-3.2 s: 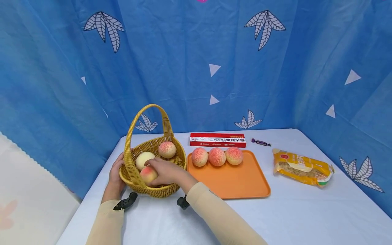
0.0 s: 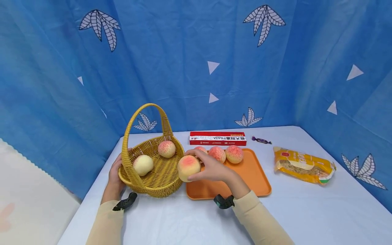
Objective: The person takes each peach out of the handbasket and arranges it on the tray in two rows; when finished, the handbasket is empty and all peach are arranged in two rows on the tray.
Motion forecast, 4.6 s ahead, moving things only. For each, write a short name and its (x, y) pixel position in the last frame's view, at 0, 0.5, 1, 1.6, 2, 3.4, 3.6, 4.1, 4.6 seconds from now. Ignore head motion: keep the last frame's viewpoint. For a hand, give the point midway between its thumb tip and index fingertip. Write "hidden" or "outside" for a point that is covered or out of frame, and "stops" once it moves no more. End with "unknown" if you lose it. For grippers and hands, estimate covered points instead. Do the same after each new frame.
yellow peach with pink blush: (189, 168) (198, 173) (200, 175) (200, 177) (200, 177) (197, 180) stops
right hand: (184, 168) (193, 175) (196, 176) (195, 176) (196, 174) (175, 158) (172, 156) (167, 154) (162, 150)

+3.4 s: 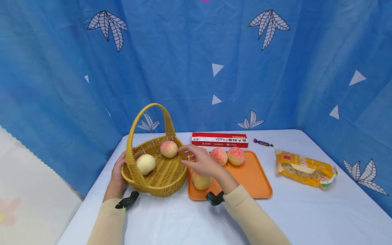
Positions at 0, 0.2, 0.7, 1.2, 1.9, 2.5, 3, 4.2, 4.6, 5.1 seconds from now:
pink speckled peach: (169, 149) (169, 149) (169, 149) (168, 149) (167, 149) (168, 152) (169, 153) (167, 154) (170, 153) (177, 153)
right hand: (178, 158) (175, 156) (169, 154) (165, 150) (165, 150) (168, 150) (167, 153) (163, 153) (164, 151) (173, 152)

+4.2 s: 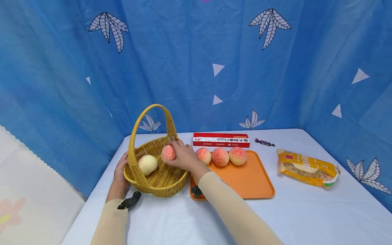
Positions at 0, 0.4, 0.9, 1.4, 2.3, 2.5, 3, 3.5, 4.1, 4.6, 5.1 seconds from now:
pink speckled peach: (169, 154) (171, 153) (178, 154) (198, 159) (223, 167) (224, 168) (224, 173) stops
right hand: (165, 153) (166, 152) (174, 152) (194, 157) (221, 164) (223, 165) (223, 169) (222, 171) (222, 170) (225, 167) (227, 162)

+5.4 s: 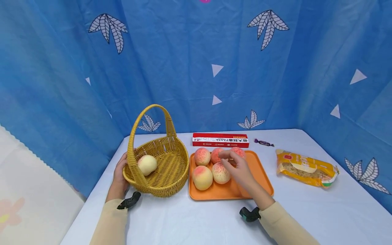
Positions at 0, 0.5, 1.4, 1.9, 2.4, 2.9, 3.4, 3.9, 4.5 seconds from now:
right hand: (220, 158) (197, 157) (166, 160) (152, 165) (149, 165) (145, 166) stops

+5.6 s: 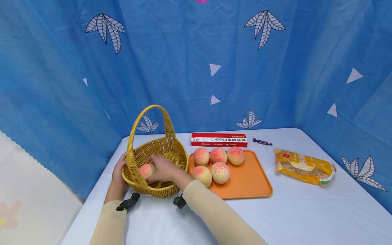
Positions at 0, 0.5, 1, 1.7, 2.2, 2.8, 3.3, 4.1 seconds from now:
cream peach with pink top: (147, 171) (147, 166) (148, 161) (155, 166) (165, 169) (177, 171) (195, 166) (219, 164)
right hand: (144, 174) (144, 167) (145, 162) (152, 165) (161, 169) (174, 171) (192, 165) (218, 162)

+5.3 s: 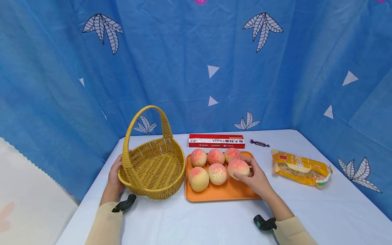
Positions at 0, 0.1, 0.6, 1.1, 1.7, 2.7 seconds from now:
left hand: (126, 156) (126, 156) (126, 156) (126, 156) (126, 155) (113, 139)
right hand: (238, 166) (238, 167) (238, 171) (238, 171) (239, 168) (236, 157)

